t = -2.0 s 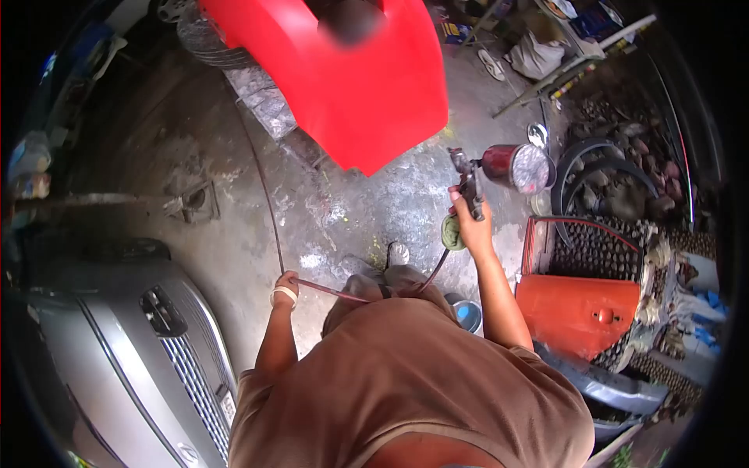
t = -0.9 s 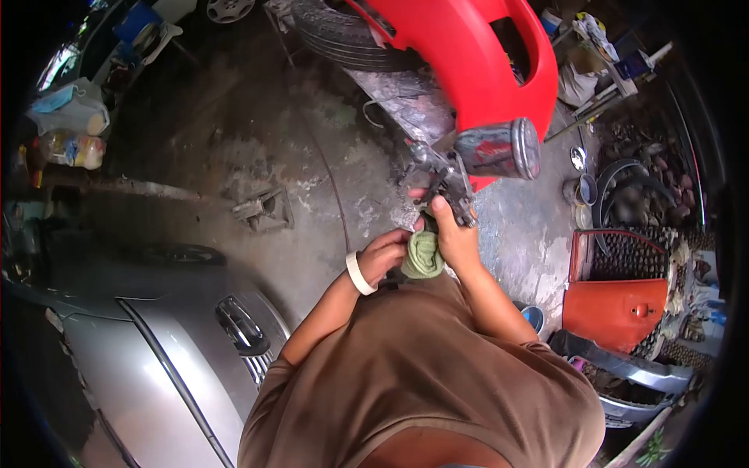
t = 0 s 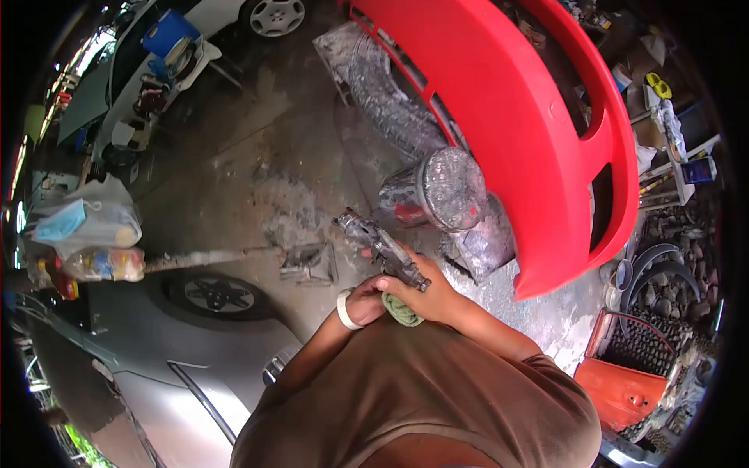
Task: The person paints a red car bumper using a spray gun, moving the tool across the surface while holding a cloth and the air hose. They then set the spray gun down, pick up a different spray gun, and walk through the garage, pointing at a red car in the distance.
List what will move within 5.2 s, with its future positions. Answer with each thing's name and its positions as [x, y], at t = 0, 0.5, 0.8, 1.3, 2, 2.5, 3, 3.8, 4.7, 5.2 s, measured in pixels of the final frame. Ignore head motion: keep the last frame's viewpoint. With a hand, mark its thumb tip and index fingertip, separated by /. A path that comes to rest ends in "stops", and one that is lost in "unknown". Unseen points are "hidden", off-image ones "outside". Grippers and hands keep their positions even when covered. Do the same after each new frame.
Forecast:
paint spray gun with cup and green cloth wrap: [392, 243] [425, 197] [411, 181] [483, 346] [478, 285] [501, 331] [517, 329] [529, 283] [591, 202] [621, 225]
dark red air hose: [344, 158] [360, 126] [360, 142] [334, 268] [345, 268] [359, 289] [362, 291] [369, 291] [371, 306] [380, 320]
left hand: [387, 293]/[405, 272] [400, 253]/[423, 239] [373, 227]/[401, 223] [320, 219]/[320, 222] [297, 215]/[296, 213] [314, 226]/[305, 222] [316, 228]/[307, 221] [319, 230]/[313, 225] [325, 241]/[324, 236] [329, 240]/[326, 233]
right hand: [378, 284]/[379, 237] [408, 229]/[418, 188] [382, 203]/[404, 167] [463, 331]/[476, 322] [457, 274]/[462, 277] [490, 316]/[487, 320] [504, 313]/[500, 317] [506, 268]/[508, 270] [563, 185]/[552, 204] [606, 206]/[586, 220]

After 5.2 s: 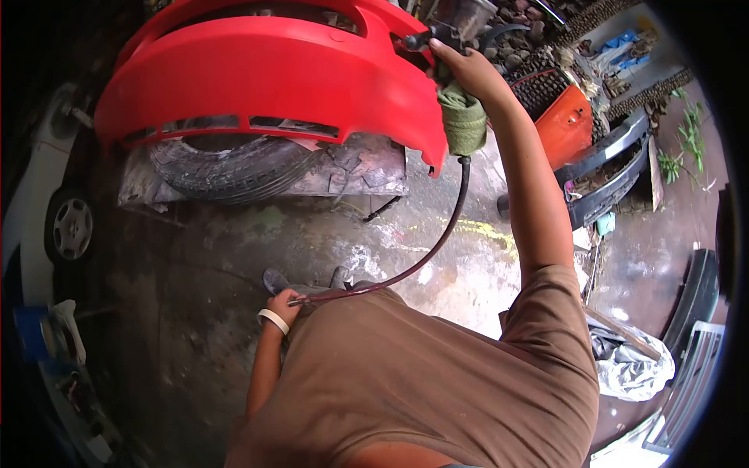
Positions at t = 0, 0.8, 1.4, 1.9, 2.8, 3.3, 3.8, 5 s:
paint spray gun with cup and green cloth wrap: [448, 41] [496, 94] [439, 20] [455, 54] [422, 35] [432, 32] [427, 16] [462, 14]
dark red air hose: [410, 271] [415, 278] [330, 267] [352, 224] [346, 157] [347, 154] [340, 148] [354, 158]
left hand: [304, 297]/[296, 297] [293, 284]/[286, 277] [220, 266]/[217, 256] [215, 219]/[215, 215] [238, 192]/[236, 193] [240, 194]/[239, 194] [231, 194]/[231, 191] [216, 188]/[217, 187]
right hand: [430, 42]/[427, 64] [478, 89]/[478, 102] [412, 34]/[422, 32] [436, 64]/[444, 70] [406, 45]/[424, 38] [416, 44]/[435, 37] [411, 28]/[427, 27] [444, 14]/[449, 30]

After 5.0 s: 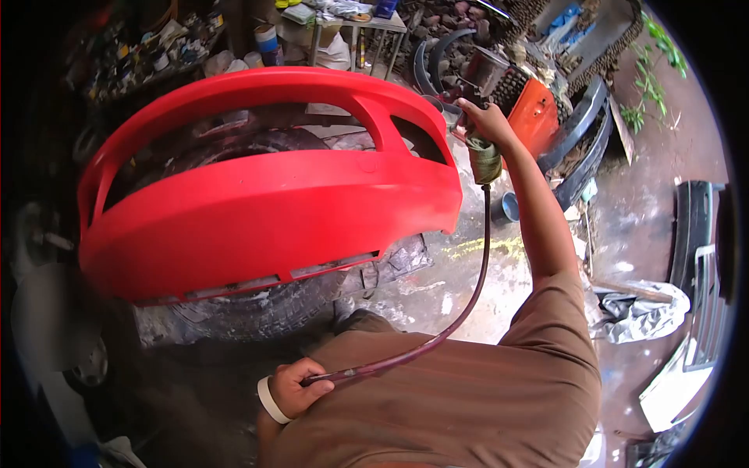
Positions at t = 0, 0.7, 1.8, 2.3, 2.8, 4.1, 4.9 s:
paint spray gun with cup and green cloth wrap: [475, 96] [456, 78] [47, 173] [200, 93] [317, 98] [121, 151] [79, 194]
dark red air hose: [451, 329] [414, 340] [128, 422] [196, 408] [273, 408] [136, 370] [88, 338]
left hand: [332, 386]/[323, 377] [285, 383]/[279, 373] [121, 419]/[116, 409] [154, 402]/[160, 391] [185, 397]/[197, 384] [124, 401]/[130, 389] [98, 391]/[104, 374]
right hand: [458, 100]/[462, 115] [437, 81]/[442, 94] [47, 198]/[62, 187] [195, 137]/[212, 99] [306, 132]/[325, 112] [128, 173]/[130, 145] [83, 213]/[87, 183]

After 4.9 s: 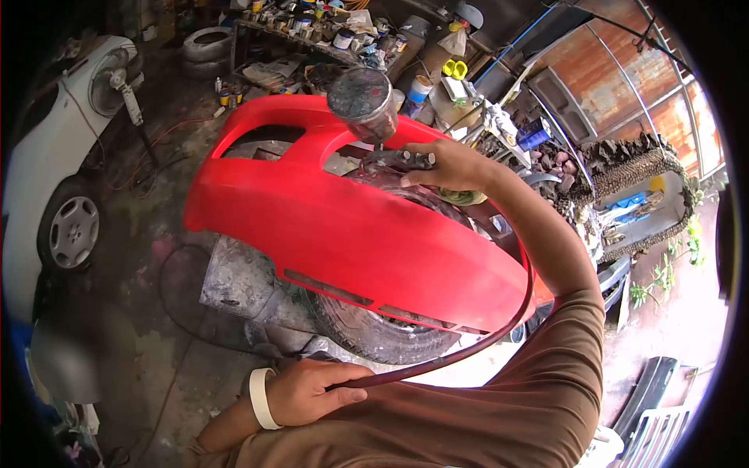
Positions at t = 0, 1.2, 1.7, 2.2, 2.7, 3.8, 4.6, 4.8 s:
paint spray gun with cup and green cloth wrap: [392, 152] [387, 147] [488, 174] [462, 192] [486, 189] [561, 255] [560, 272] [529, 236]
dark red air hose: [486, 343] [486, 337] [496, 383] [479, 413] [479, 402] [440, 425] outside outside
left hand: [363, 397]/[374, 375] [363, 396]/[377, 375] [356, 405]/[374, 389] [352, 408]/[372, 397] [353, 404]/[371, 389] [286, 358]/[307, 350] [259, 399]/[285, 395] [247, 412]/[274, 413]
right hand: [404, 184]/[400, 150] [398, 175]/[393, 145] [482, 199]/[490, 176] [454, 216]/[465, 202] [475, 210]/[488, 201] [542, 255]/[547, 267] [549, 271]/[542, 295] [511, 240]/[508, 263]

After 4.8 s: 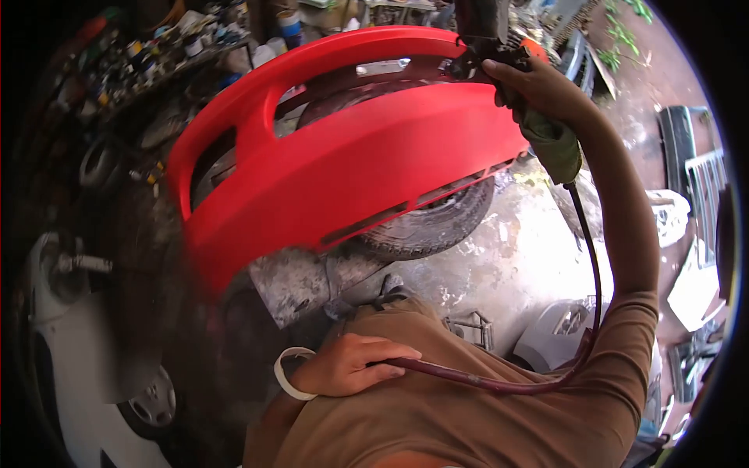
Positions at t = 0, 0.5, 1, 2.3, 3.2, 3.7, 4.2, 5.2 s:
paint spray gun with cup and green cloth wrap: [491, 54] [370, 69] [562, 94] [380, 197] [579, 148] [576, 160] [431, 230] [567, 188]
dark red air hose: [568, 377] [587, 366] [602, 340] [487, 447] [549, 350] [540, 358] [474, 431] [503, 374]
left hand: [397, 374]/[417, 355] [445, 397]/[460, 376] [495, 390]/[501, 370] [388, 454]/[393, 439] [463, 386]/[466, 369] [455, 390]/[455, 374] [394, 437]/[398, 422] [426, 403]/[426, 387]
right hand: [480, 66]/[491, 87] [363, 110]/[378, 109] [551, 100]/[551, 106] [365, 239]/[372, 208] [567, 156]/[563, 159] [564, 167]/[560, 167] [416, 264]/[430, 244] [551, 191]/[552, 190]

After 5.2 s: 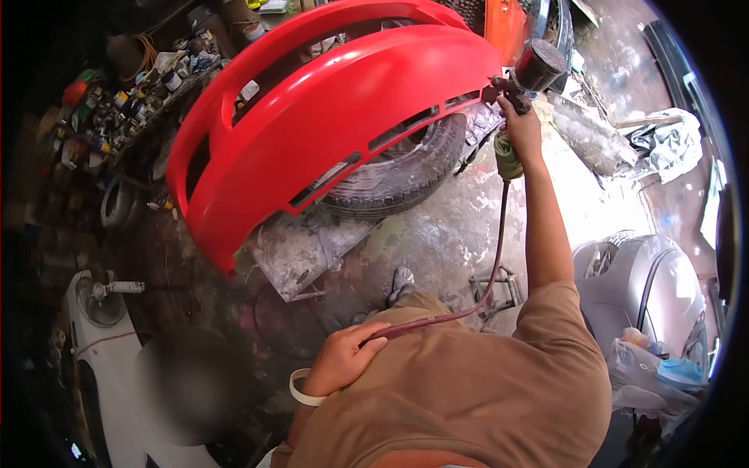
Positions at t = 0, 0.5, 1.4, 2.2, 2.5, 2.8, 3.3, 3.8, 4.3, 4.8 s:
paint spray gun with cup and green cloth wrap: [516, 91] [414, 149] [434, 145] [521, 93] [467, 114] [328, 215] [267, 308] [287, 285] [260, 330] [220, 358]
dark red air hose: [480, 304] [452, 356] [477, 327] [484, 260] [448, 317] [338, 397] [279, 388] [271, 377] [233, 393] [202, 395]
left hand: [385, 340]/[387, 323] [372, 368]/[375, 354] [393, 339]/[395, 324] [399, 304]/[397, 290] [349, 343]/[351, 328] [274, 397]/[278, 384] [232, 393]/[237, 383] [224, 368]/[230, 363] [198, 381]/[197, 377] [175, 386]/[179, 379]
right hand: [496, 99]/[503, 99] [398, 172]/[414, 160] [419, 164]/[433, 154] [507, 97]/[512, 102] [452, 132]/[466, 128] [317, 241]/[332, 222] [266, 327]/[269, 308] [276, 301]/[290, 286] [250, 341]/[261, 331] [215, 369]/[223, 356]

